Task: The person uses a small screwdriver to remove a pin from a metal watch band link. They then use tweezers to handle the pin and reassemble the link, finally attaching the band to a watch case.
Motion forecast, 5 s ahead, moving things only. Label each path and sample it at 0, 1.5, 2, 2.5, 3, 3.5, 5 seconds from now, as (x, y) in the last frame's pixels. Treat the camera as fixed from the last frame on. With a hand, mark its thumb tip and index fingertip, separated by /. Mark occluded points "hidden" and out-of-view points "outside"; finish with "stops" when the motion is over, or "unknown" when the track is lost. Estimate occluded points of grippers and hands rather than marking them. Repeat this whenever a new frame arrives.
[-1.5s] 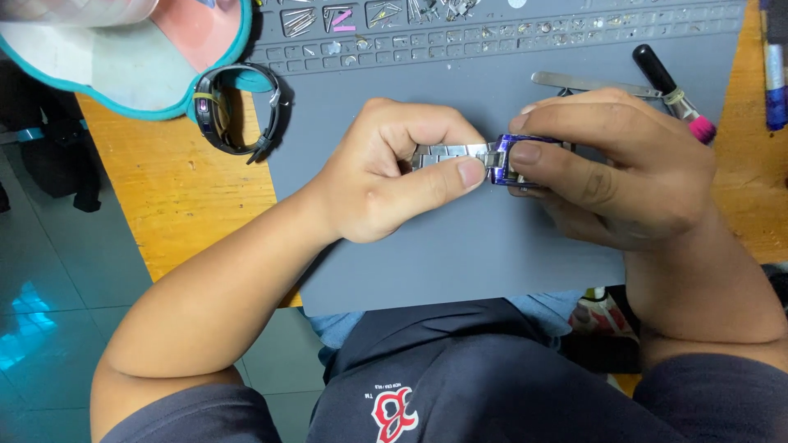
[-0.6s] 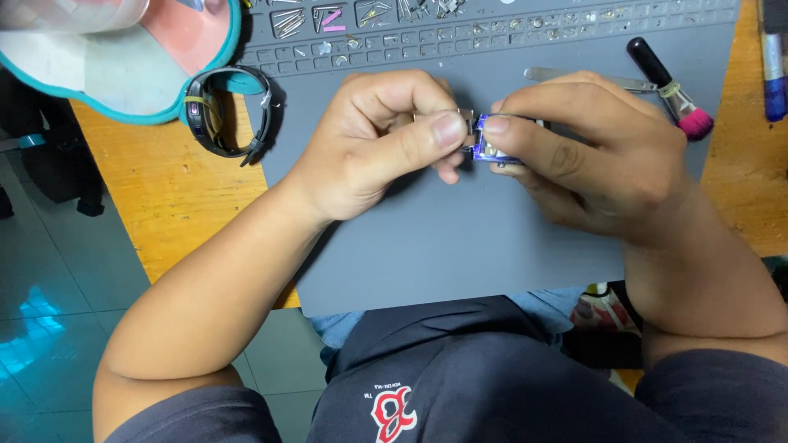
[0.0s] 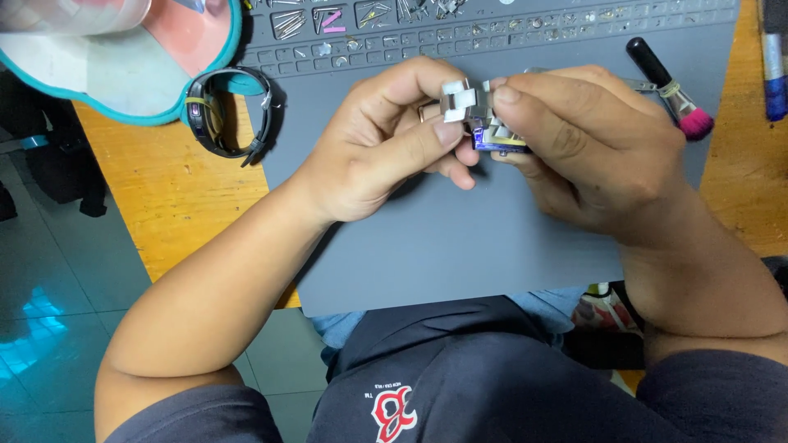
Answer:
blue-cased watch with metal link band: (485, 117) (486, 136) (484, 125) (484, 123) (483, 124) (477, 121) (465, 113)
left hand: (456, 132)/(471, 114) (469, 128)/(476, 95) (466, 114)/(491, 101) (465, 119)/(486, 111) (468, 125)/(477, 110) (481, 134)/(477, 112) (479, 129)/(473, 105)
right hand: (505, 149)/(501, 101) (499, 151)/(492, 100) (497, 148)/(493, 126) (495, 146)/(497, 134) (491, 138)/(498, 135) (499, 136)/(496, 93) (494, 126)/(493, 116)

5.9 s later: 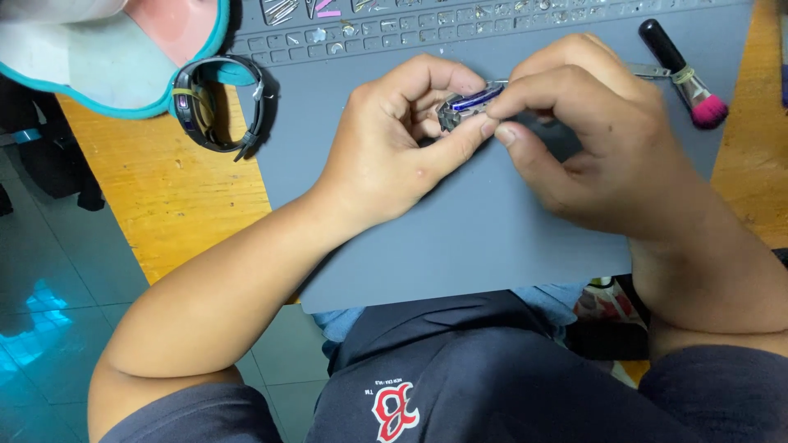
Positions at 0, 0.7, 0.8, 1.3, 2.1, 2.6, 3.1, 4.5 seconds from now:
blue-cased watch with metal link band: (469, 106) (471, 96) (471, 95) (475, 96) (474, 99) (491, 92) (491, 90) (499, 119)
left hand: (491, 122)/(480, 100) (485, 111)/(477, 86) (485, 110)/(478, 85) (492, 117)/(480, 90) (482, 116)/(481, 80) (477, 107)/(480, 72) (469, 102)/(487, 65) (470, 124)/(501, 43)
right hand: (501, 115)/(495, 109) (503, 97)/(512, 96) (501, 104)/(518, 93) (507, 109)/(528, 79) (504, 114)/(498, 94) (497, 102)/(525, 59) (470, 122)/(511, 62) (484, 149)/(536, 109)

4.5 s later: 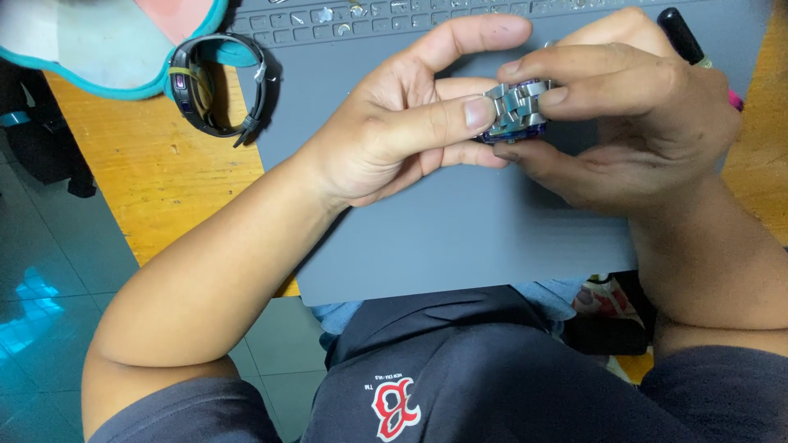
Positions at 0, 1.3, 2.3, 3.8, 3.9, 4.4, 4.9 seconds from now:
blue-cased watch with metal link band: (513, 111) (513, 109) (498, 99) (506, 96) (505, 97) (510, 114) (501, 91)
left hand: (483, 116)/(517, 31) (485, 110)/(496, 88) (482, 89)/(503, 17) (495, 106)/(506, 29) (496, 107)/(508, 31) (501, 127)/(514, 29) (496, 106)/(503, 28)
right hand: (496, 142)/(555, 101) (491, 127)/(519, 91) (496, 122)/(504, 57) (520, 116)/(512, 70) (523, 116)/(514, 75) (523, 120)/(516, 102) (526, 90)/(516, 87)

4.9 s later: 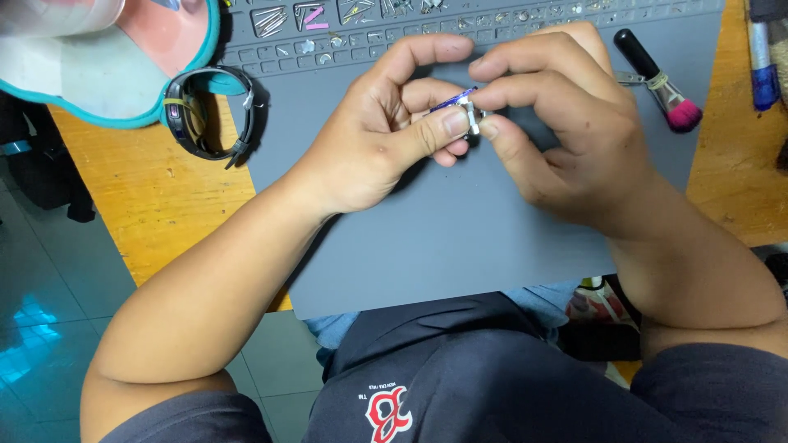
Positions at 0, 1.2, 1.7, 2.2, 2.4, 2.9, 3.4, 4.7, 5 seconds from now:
left hand: (462, 122)/(466, 53) (465, 122)/(466, 59) (474, 130)/(463, 58) (467, 124)/(466, 75) (468, 125)/(464, 78) (469, 128)/(468, 69) (477, 155)/(472, 80) (468, 147)/(447, 100) (460, 135)/(448, 99)
right hand: (486, 107)/(477, 104) (471, 125)/(465, 99) (492, 125)/(474, 103) (477, 120)/(475, 102) (496, 99)/(496, 99) (475, 130)/(466, 104) (482, 138)/(482, 87) (476, 143)/(484, 93) (470, 140)/(479, 94)

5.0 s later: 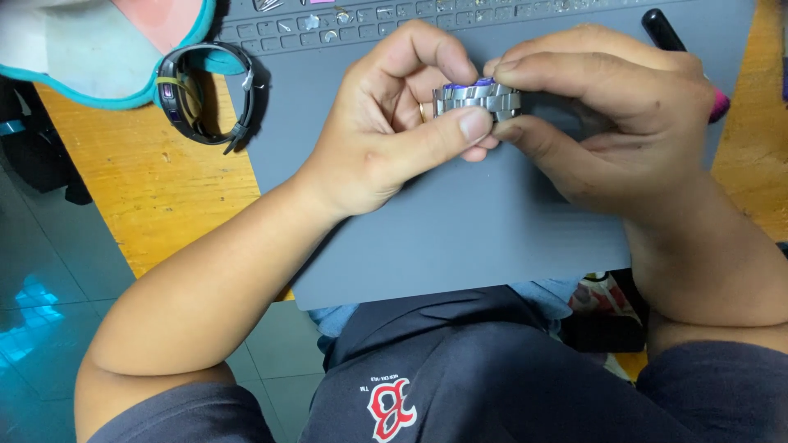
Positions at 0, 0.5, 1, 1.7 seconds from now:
blue-cased watch with metal link band: (478, 98) (496, 98) (502, 112) (512, 109)
left hand: (480, 123)/(467, 83) (492, 147)/(486, 53) (491, 150)/(491, 70) (489, 140)/(485, 50)
right hand: (489, 128)/(501, 77) (519, 129)/(529, 64) (530, 143)/(546, 81) (545, 142)/(559, 73)

